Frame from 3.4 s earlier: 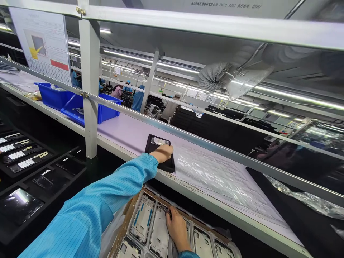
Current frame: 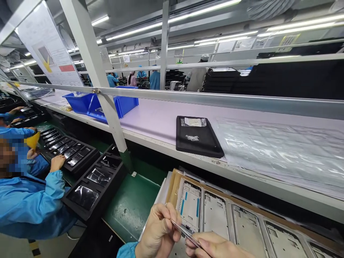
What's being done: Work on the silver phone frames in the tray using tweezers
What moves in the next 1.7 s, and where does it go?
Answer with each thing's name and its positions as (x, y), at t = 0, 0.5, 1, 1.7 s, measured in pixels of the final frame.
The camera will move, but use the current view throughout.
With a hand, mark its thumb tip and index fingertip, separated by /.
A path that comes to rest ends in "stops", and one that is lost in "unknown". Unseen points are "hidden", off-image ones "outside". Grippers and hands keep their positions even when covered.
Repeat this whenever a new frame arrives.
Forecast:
metal tweezers: hidden (245, 245) (213, 190) (205, 189)
left hand: (166, 224)/(166, 220) (181, 208)/(178, 189) (188, 191)/(184, 178) (187, 192)/(187, 182)

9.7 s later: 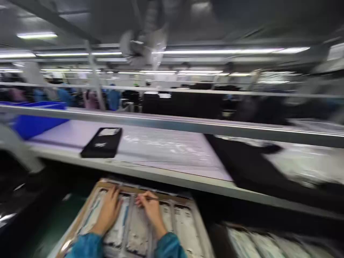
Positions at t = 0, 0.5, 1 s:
metal tweezers: (150, 199) (133, 196) (131, 197)
left hand: (120, 199)/(121, 193) (119, 207)/(118, 194) (119, 207)/(120, 197)
right hand: (136, 193)/(136, 200) (123, 195)/(125, 201) (122, 196)/(124, 202)

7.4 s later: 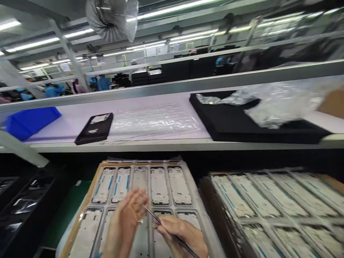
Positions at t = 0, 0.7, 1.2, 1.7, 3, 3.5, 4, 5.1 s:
metal tweezers: hidden (187, 209) (188, 206) (188, 203) (151, 168) stops
left hand: (134, 193)/(136, 187) (148, 188)/(144, 175) unknown

